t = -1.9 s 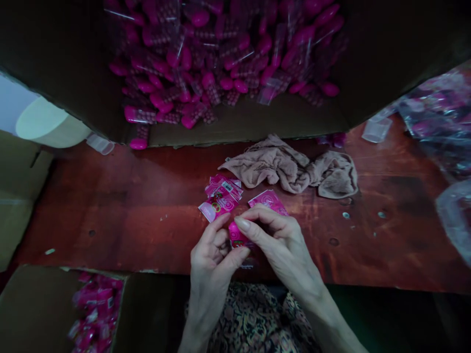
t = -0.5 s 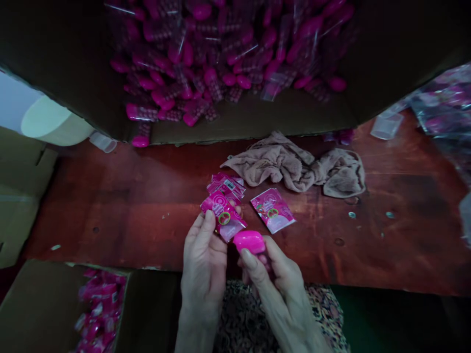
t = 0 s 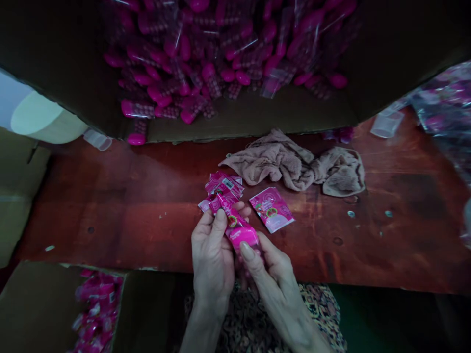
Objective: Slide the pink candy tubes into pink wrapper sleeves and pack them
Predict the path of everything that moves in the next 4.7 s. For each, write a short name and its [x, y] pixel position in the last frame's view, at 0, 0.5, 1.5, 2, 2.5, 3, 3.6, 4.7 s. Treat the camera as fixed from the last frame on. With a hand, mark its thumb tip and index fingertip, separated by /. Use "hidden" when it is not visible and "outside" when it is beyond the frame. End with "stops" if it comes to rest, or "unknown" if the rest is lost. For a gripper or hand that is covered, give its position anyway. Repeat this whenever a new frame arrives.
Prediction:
pink-capped candy tube: [247, 245] [249, 243] [259, 237] [262, 241] [292, 238] [283, 237] [296, 232] [274, 248]
pink printed wrapper sleeve: [231, 220] [231, 212] [241, 205] [240, 209] [228, 205] [241, 212] [223, 219] [249, 216]
left hand: [224, 207]/[229, 202] [238, 213]/[239, 206] [254, 222]/[258, 228] [251, 227]/[260, 237] [225, 212]/[245, 211] [246, 224]/[258, 231] [213, 211]/[223, 211] [257, 226]/[249, 217]
right hand: [242, 243]/[238, 256] [246, 241]/[242, 256] [255, 239]/[246, 241] [254, 248]/[254, 262] [263, 233]/[263, 232] [256, 232]/[263, 225] [270, 231]/[274, 229] [276, 231]/[260, 244]

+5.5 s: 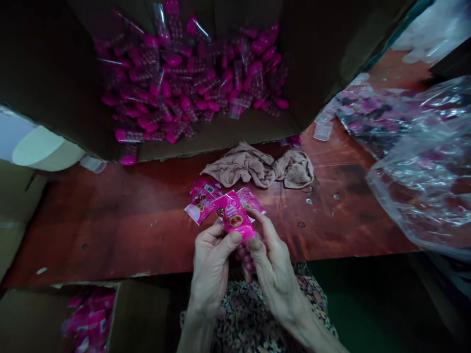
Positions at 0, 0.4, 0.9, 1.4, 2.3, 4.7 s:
pink-capped candy tube: [244, 243] [246, 240] [235, 234] [227, 237] [223, 232] hidden
pink printed wrapper sleeve: [234, 215] [234, 217] [218, 213] [212, 221] [210, 212] hidden
left hand: [244, 230]/[246, 228] [244, 232]/[245, 228] [224, 225]/[231, 226] [224, 229]/[228, 228] [214, 220]/[223, 220] [201, 202]/[196, 202]
right hand: [247, 231]/[244, 210] [248, 235]/[252, 208] [239, 243]/[241, 210] [237, 254]/[241, 213] [238, 241]/[239, 209] [253, 220]/[254, 208]

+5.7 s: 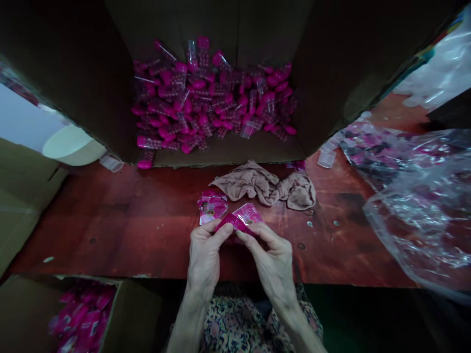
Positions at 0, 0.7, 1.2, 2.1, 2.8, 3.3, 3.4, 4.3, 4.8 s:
pink-capped candy tube: [191, 144] [191, 144] [191, 144] [201, 201] [224, 210] [232, 213] [233, 212] [237, 217] [236, 220]
pink printed wrapper sleeve: [234, 225] [218, 221] [174, 210] [169, 199] [187, 197] [200, 203] [202, 203] [211, 203] [213, 204]
left hand: [234, 224]/[233, 223] [217, 218]/[219, 218] [169, 201]/[169, 204] [157, 191]/[163, 195] [178, 187]/[182, 191] [190, 192]/[196, 196] [191, 192]/[199, 196] [205, 194]/[208, 197] [208, 196]/[210, 198]
right hand: [239, 232]/[238, 231] [229, 224]/[230, 228] [200, 175]/[201, 184] [197, 200]/[195, 206] [223, 215]/[219, 209] [231, 217]/[227, 213] [232, 217]/[228, 212] [238, 222]/[234, 215] [236, 224]/[231, 218]

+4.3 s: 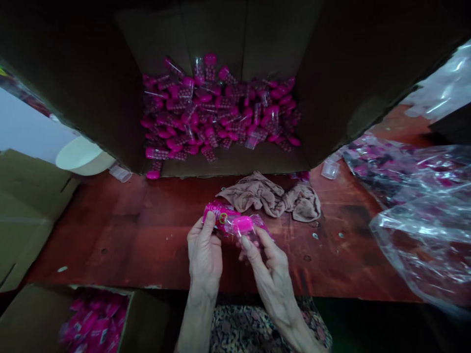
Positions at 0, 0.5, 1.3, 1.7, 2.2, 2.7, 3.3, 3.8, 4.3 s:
pink-capped candy tube: [246, 231] [245, 233] [253, 235] [255, 229] [249, 231] [243, 232] [250, 225] [230, 232] [92, 319]
pink printed wrapper sleeve: [222, 219] [223, 219] [236, 215] [245, 211] [236, 211] [233, 213] [246, 218] [225, 226] [89, 317]
left hand: [216, 210]/[217, 212] [218, 211]/[220, 213] [242, 217]/[241, 218] [252, 221]/[254, 220] [247, 221]/[248, 223] [232, 222]/[238, 229] [248, 231]/[252, 243] [233, 239]/[236, 239] [131, 294]/[149, 281]
right hand: [247, 238]/[242, 229] [245, 238]/[239, 232] [253, 237]/[249, 249] [254, 240]/[247, 234] [250, 240]/[243, 228] [249, 244]/[239, 239] [252, 231]/[254, 237] [228, 242]/[231, 249] [276, 198]/[273, 200]

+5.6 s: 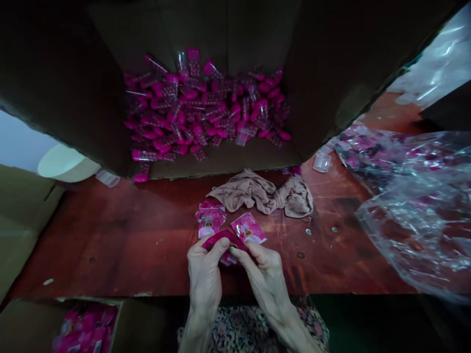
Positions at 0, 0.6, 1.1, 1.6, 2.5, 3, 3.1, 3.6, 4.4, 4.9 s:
pink-capped candy tube: [198, 153] [198, 153] [198, 153] [198, 153] [212, 220] [220, 226] [222, 226] [223, 227] [229, 227] [228, 230]
pink printed wrapper sleeve: [224, 242] [247, 226] [233, 226] [190, 222] [193, 216] [194, 213] [196, 214] [198, 216] [200, 217] [202, 216]
left hand: [228, 236]/[226, 235] [219, 220]/[217, 213] [228, 221]/[228, 220] [173, 212]/[174, 216] unknown
right hand: [234, 246]/[233, 260] [246, 228]/[246, 228] [234, 231]/[229, 231] [200, 161]/[202, 166] [205, 227]/[213, 224] [215, 236]/[222, 233] [217, 236]/[224, 234] [218, 234]/[225, 233] [223, 233]/[230, 234] [222, 236]/[229, 238]

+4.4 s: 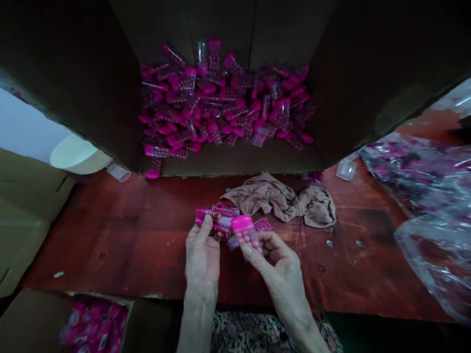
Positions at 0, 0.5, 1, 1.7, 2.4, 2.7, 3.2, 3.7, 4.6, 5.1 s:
pink-capped candy tube: [247, 234] [245, 237] [255, 231] [254, 234] [247, 241] [248, 243] [249, 242] [250, 247] [252, 256] [254, 270]
pink printed wrapper sleeve: [214, 220] [217, 219] [225, 219] [220, 222] [228, 218] [230, 219] [234, 219] [232, 223] [239, 236] [237, 252]
left hand: [211, 214]/[208, 217] [216, 214]/[214, 216] [226, 218]/[223, 218] [223, 216]/[219, 219] [229, 218]/[224, 211] [240, 227]/[227, 209] [244, 227]/[240, 224] [245, 233]/[245, 237] [230, 233]/[228, 224] [220, 240]/[222, 246]
right hand: [244, 242]/[249, 242] [242, 245]/[248, 247] [251, 240]/[257, 241] [251, 246]/[256, 244] [246, 249]/[249, 247] [246, 253]/[248, 251] [246, 255]/[248, 251] [248, 256]/[250, 253] [252, 262]/[248, 232] [254, 277]/[244, 246]

